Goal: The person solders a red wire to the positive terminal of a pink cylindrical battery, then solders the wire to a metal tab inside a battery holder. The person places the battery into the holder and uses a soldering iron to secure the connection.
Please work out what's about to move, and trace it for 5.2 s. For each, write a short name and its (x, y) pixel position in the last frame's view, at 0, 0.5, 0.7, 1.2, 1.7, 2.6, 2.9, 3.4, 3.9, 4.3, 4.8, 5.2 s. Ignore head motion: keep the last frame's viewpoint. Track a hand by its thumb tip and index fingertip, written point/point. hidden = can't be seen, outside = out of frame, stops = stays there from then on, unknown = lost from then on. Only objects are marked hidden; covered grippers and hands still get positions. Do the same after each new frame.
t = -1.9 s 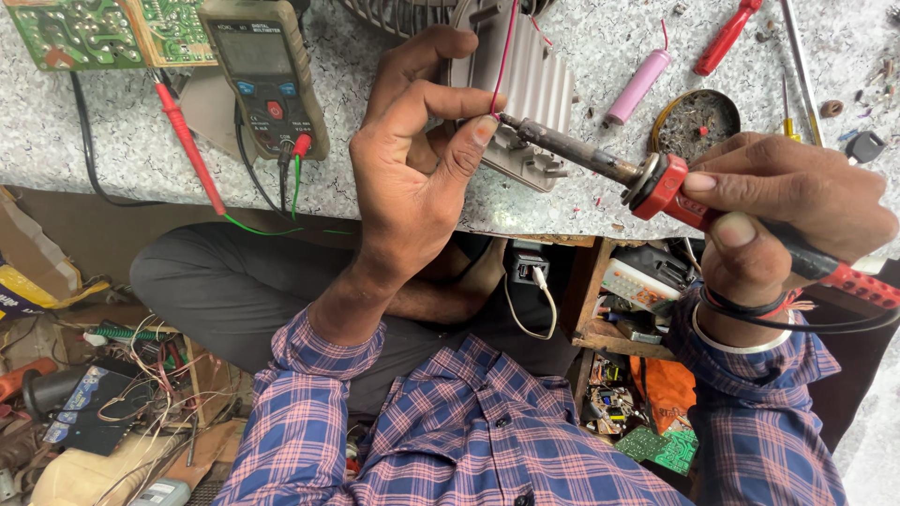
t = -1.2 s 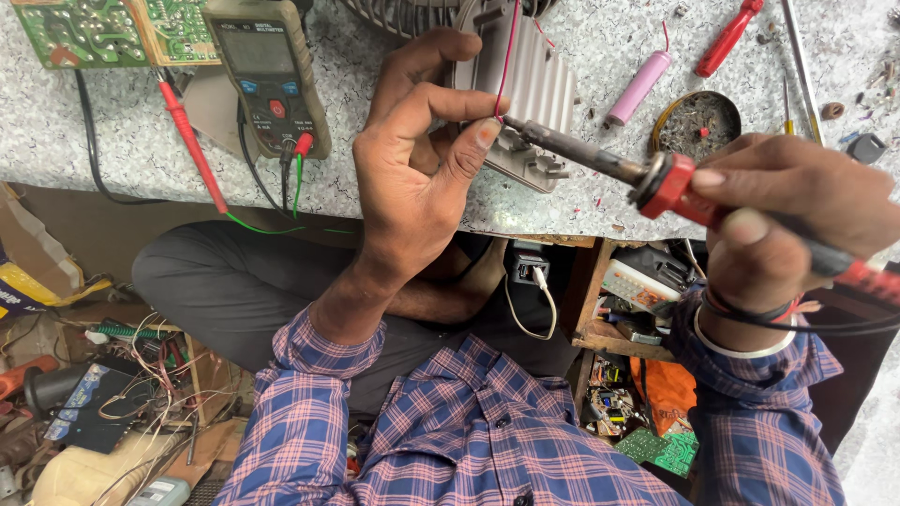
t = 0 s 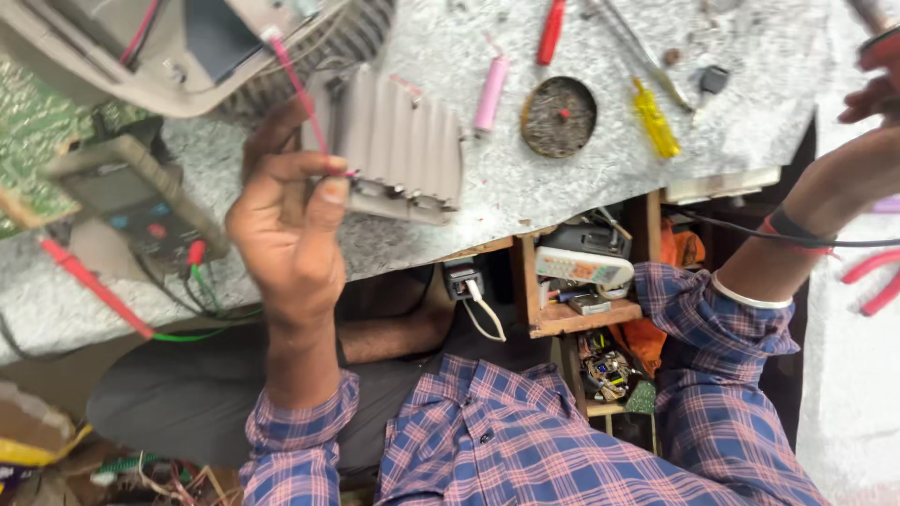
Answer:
red and black soldering iron: hidden (849, 60) (840, 80) (793, 12) (761, 64) stops
gray battery holder with purple cells: (388, 145) (389, 149) (389, 152) (389, 154) (388, 160) (434, 131) (473, 121) (420, 110) (413, 105) (403, 108) (435, 126) (458, 124)
pink cylindrical battery with short red lead: (491, 94) (491, 94) (491, 94) (491, 94) (487, 103) (585, 55) (623, 37) (596, 119) (513, 142) (492, 148) (530, 70) (577, 89)
left hand: (343, 181)/(344, 175) (346, 177)/(344, 170) (346, 177)/(347, 168) (342, 182)/(352, 149) (337, 192)/(349, 128) (351, 50)/(356, 117) (337, 38)/(352, 121) (391, 76)/(377, 70) (447, 179)/(444, 153) (431, 145)/(402, 135) (368, 106)/(346, 87) (370, 105)/(357, 95)

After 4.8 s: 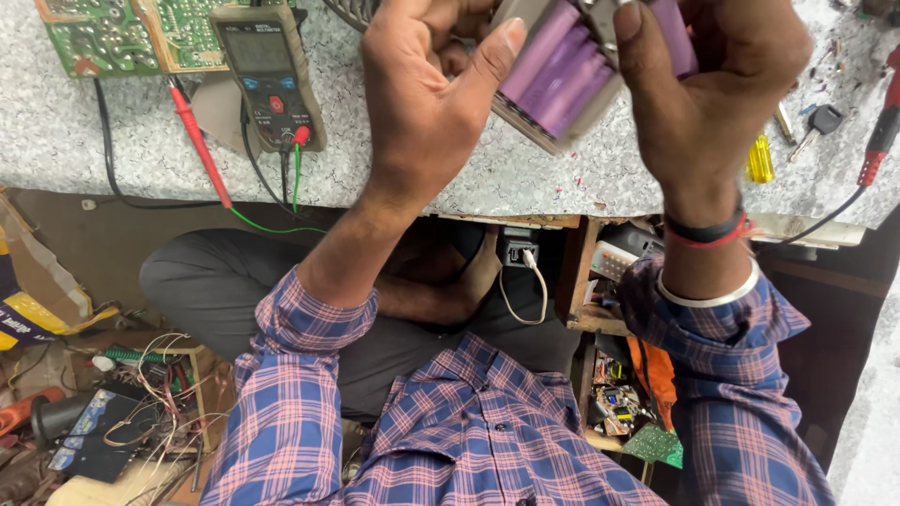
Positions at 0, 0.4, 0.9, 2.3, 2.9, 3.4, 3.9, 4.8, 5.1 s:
gray battery holder with purple cells: (570, 63) (597, 60) (599, 67) stops
pink cylindrical battery with short red lead: (674, 35) (735, 44) (673, 57) (673, 53) (675, 51) stops
left hand: (516, 27)/(502, 5) (525, 20)/(515, 9) (531, 33)/outside (554, 42)/outside (553, 41)/outside (555, 41)/outside stops
right hand: (633, 26)/(665, 10) (690, 44)/(726, 21) (637, 54)/(673, 30) (634, 49)/(670, 27) (641, 48)/(674, 29) (638, 51)/(672, 33) (636, 49)/(667, 34) (634, 47)/(668, 33) (642, 46)/(665, 35)

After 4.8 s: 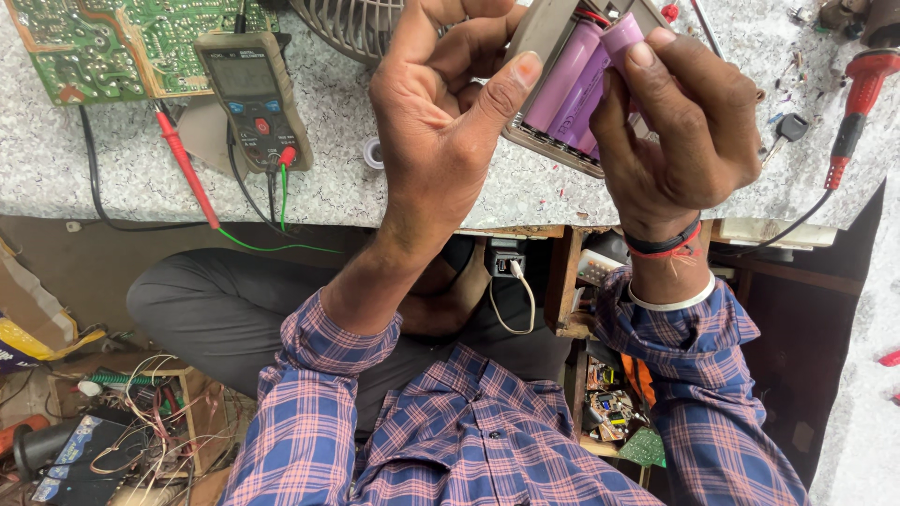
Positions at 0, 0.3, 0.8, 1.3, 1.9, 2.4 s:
pink cylindrical battery with short red lead: (636, 67) (635, 67) (631, 70) (622, 71) (624, 71) (617, 68)
right hand: (603, 65)/(632, 53) (610, 64)/(629, 55) (606, 68)/(628, 39) (589, 62)/(616, 47) (585, 57)/(638, 54) (586, 61)/(624, 73)

